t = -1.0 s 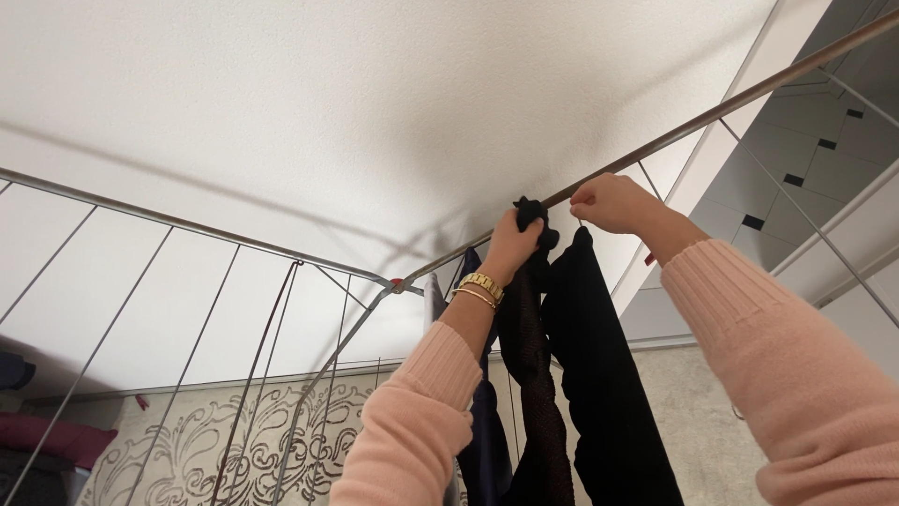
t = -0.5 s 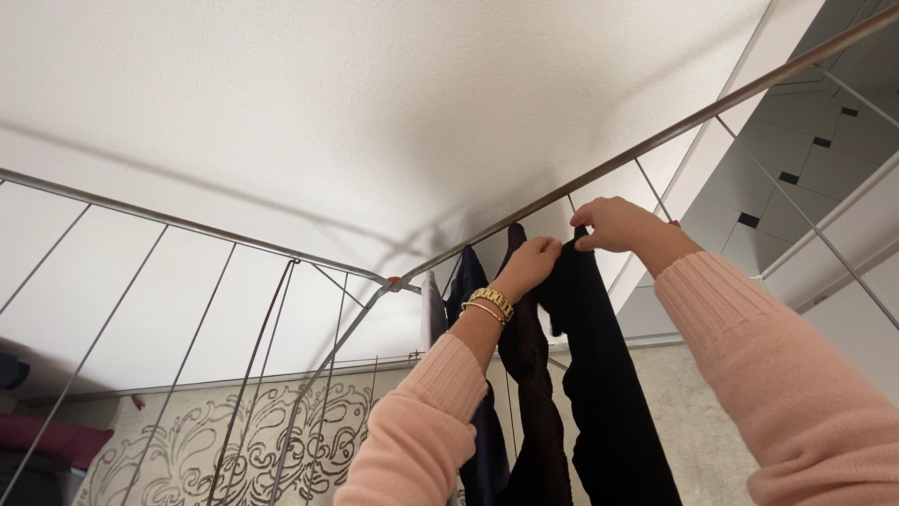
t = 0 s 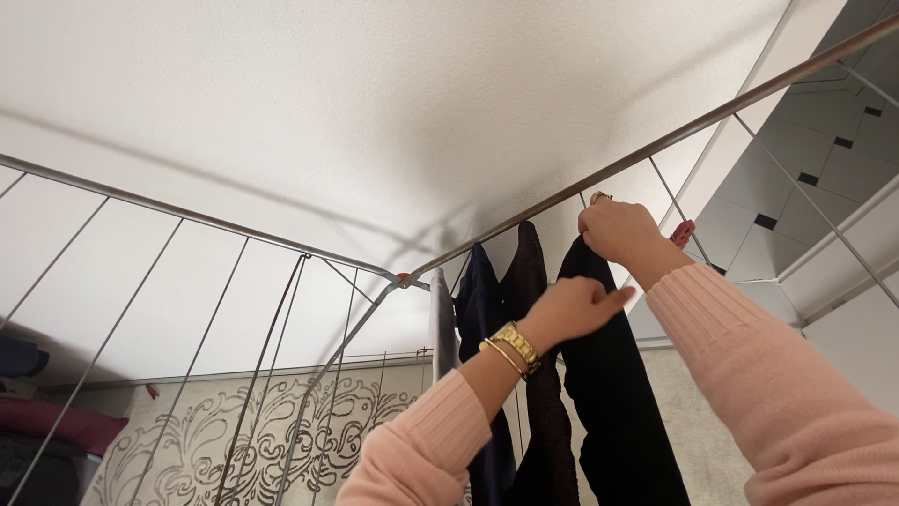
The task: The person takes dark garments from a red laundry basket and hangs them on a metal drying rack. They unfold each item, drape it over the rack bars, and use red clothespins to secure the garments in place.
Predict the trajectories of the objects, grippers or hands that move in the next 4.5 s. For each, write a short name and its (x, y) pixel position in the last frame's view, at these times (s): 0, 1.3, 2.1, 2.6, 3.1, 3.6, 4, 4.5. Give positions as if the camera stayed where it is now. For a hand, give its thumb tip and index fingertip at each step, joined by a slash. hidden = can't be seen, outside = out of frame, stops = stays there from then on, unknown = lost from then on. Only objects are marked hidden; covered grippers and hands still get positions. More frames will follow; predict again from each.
black garment: (612, 377) (612, 361) (609, 356) (610, 364) (609, 356) (606, 366) (606, 401) (606, 401)
left hand: (634, 292)/(603, 314) (588, 403)/(686, 406) (607, 421)/(678, 414) (628, 474)/(704, 479) (633, 470)/(705, 480) (615, 413)/(659, 411) (565, 366)/(600, 348) outside
right hand: (589, 235)/(581, 234) (607, 215)/(579, 225) (604, 213)/(572, 212) (626, 223)/(583, 240) (615, 230)/(577, 232) (585, 243)/(564, 233) (576, 261)/(560, 246) (582, 398)/(559, 349)

